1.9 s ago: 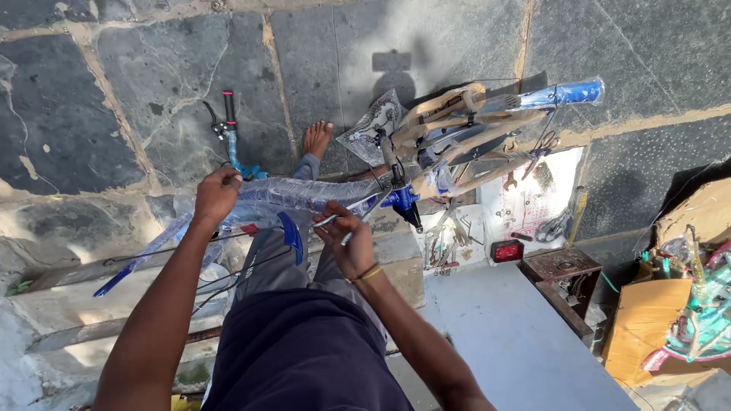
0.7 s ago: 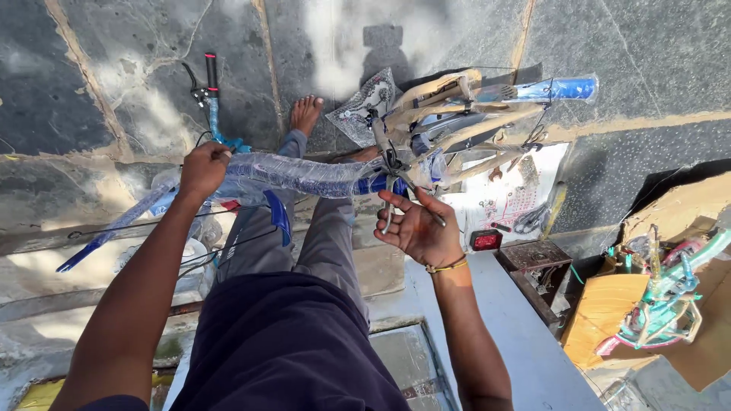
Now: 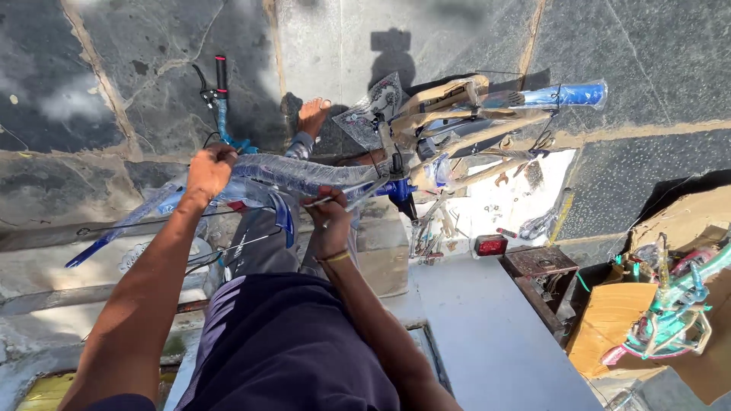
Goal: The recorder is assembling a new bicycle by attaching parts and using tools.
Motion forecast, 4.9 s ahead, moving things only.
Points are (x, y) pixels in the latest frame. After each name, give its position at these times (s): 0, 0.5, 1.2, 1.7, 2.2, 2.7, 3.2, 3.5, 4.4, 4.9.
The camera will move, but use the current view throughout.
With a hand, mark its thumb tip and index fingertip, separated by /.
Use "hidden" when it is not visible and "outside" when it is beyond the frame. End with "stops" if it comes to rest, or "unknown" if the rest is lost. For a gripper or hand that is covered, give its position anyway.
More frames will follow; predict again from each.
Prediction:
long silver pliers: (359, 192) (359, 198) (362, 198) (359, 197) (358, 198) (354, 191) (353, 188) (408, 197) (366, 199) (360, 195)
right hand: (337, 207)/(331, 191) (337, 206)/(329, 190) (347, 211)/(330, 200) (338, 209)/(327, 191) (332, 209)/(326, 189) (321, 199)/(320, 180) (319, 196)/(318, 177) (415, 204)/(381, 202) (357, 210)/(341, 194) (342, 206)/(332, 185)

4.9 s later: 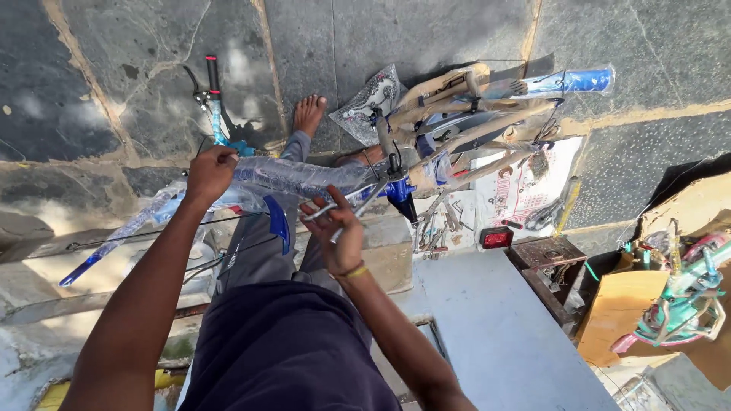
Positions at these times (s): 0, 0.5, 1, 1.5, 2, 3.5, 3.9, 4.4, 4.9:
long silver pliers: (359, 198) (351, 216) (378, 211) (391, 203) (372, 203) (368, 199) (371, 200) (375, 201) (380, 202)
left hand: (237, 155)/(236, 149) (238, 158)/(236, 152) (377, 181)/(383, 172) (388, 173)/(384, 169) (402, 158)/(386, 157) (400, 165)/(386, 160) (399, 163)/(386, 159) (401, 160)/(391, 161) (390, 160)/(383, 160)
right hand: (340, 209)/(330, 188) (330, 227)/(319, 211) (366, 247)/(347, 228) (393, 211)/(368, 209) (351, 223)/(335, 206) (345, 217)/(331, 203) (347, 219)/(332, 205) (356, 218)/(337, 206) (363, 217)/(341, 209)

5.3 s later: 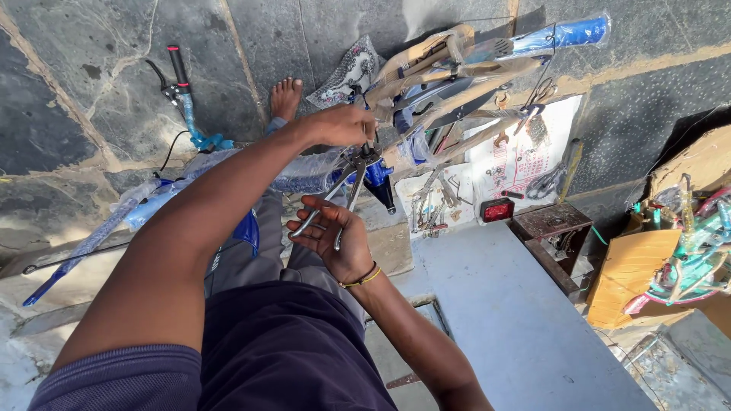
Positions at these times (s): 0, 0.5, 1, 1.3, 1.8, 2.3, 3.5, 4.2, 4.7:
long silver pliers: (344, 190) (342, 189) (342, 190) (342, 188) (343, 189) (355, 190) (337, 189) (364, 182) (357, 183)
left hand: (362, 140)/(365, 140) (372, 140)/(356, 141) (372, 141)/(352, 140) (370, 136)/(355, 139) (374, 135)/(355, 136) (374, 140)/(359, 141) (374, 145)/(358, 147) (354, 172)/(354, 187) (354, 176)/(353, 188)
right hand: (327, 209)/(304, 202) (325, 209)/(304, 202) (325, 209)/(304, 201) (325, 210)/(303, 202) (324, 212)/(304, 203) (347, 198)/(316, 206) (316, 211)/(310, 201) (369, 186)/(327, 207) (340, 219)/(326, 206)

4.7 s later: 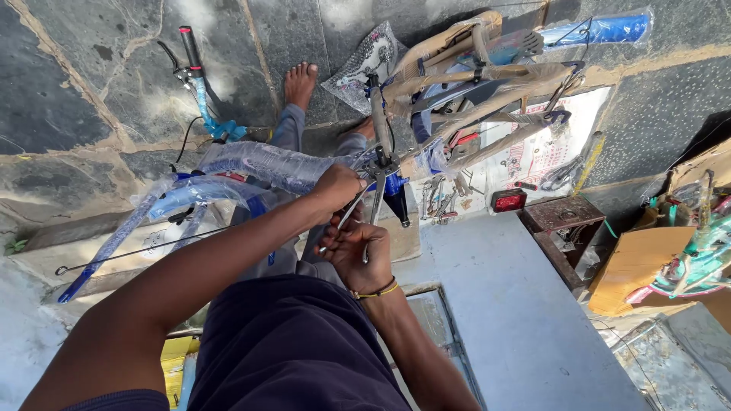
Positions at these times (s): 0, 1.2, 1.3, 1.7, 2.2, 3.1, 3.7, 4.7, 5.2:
long silver pliers: (369, 200) (406, 258) (443, 256) (440, 203) (422, 180) stops
left hand: (366, 185)/(364, 197) (394, 250)/(391, 248) (418, 269)/(421, 259) (440, 214)/(436, 204) (428, 192)/(423, 186) (437, 183)/(432, 179) (435, 190)/(430, 186) (430, 189)/(424, 181) (430, 195)/(426, 189)
right hand: (352, 235)/(338, 221) (402, 297)/(391, 279) (429, 290)/(421, 279) (429, 223)/(426, 220) (422, 201)/(431, 194) (447, 205)/(448, 205) (444, 199)/(457, 183) (400, 183)/(399, 179) (429, 189)/(444, 181)

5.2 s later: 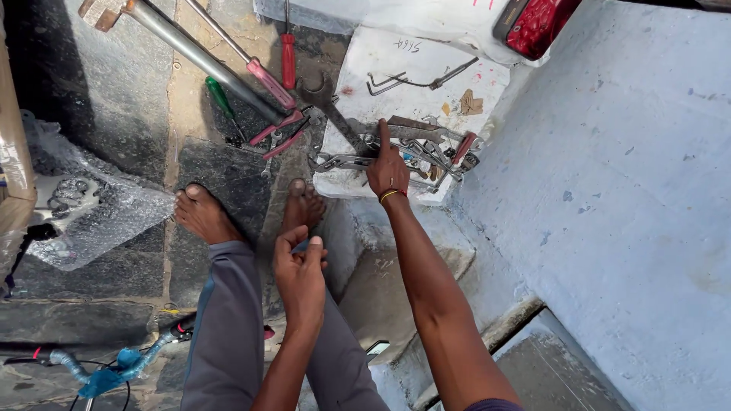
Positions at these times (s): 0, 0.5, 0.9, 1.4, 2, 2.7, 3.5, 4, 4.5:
dark metal lock ring: hidden hidden hidden (457, 150) outside outside outside outside outside
left hand: (316, 238)/(308, 229) (324, 242)/(319, 234) (325, 243)/(321, 237) (315, 237)/(313, 230) outside/(269, 402) outside outside outside outside
right hand: (377, 160)/(385, 120) (430, 151)/(442, 144) (431, 149)/(442, 148) (462, 147)/(464, 144) outside outside outside outside outside

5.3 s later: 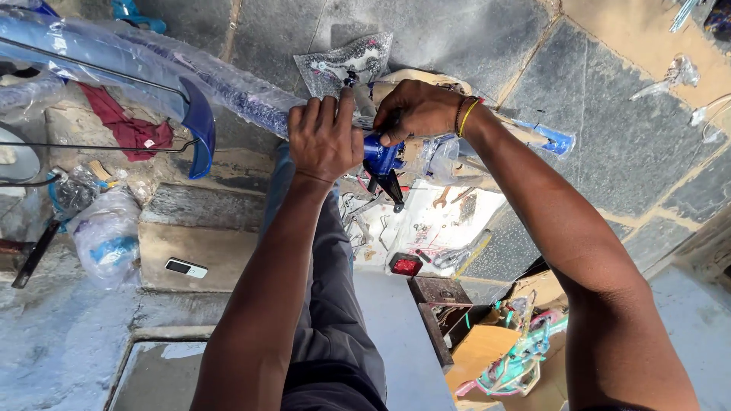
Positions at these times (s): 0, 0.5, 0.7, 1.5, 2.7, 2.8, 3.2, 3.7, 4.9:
steel-handled hammer: (404, 161) (404, 161) (404, 161) (404, 161) (383, 308) (386, 314) (401, 345) (460, 286) (419, 212)
small steel chisel: (392, 246) (392, 246) (392, 246) (392, 248) (398, 250) (412, 285) (529, 160) (373, 101) hidden
left hand: (351, 124)/(344, 91) (350, 153)/(330, 120) (368, 218)/(369, 196) (353, 236)/(351, 231) (372, 234)/(368, 228) (378, 268)/(373, 262) (456, 133)/(458, 122) (372, 107)/(363, 95) (367, 141)/(362, 126)
right hand: (382, 147)/(376, 131) (427, 241)/(422, 239) (360, 253)/(356, 255) (378, 242)/(375, 247) (365, 303)/(361, 316) unknown

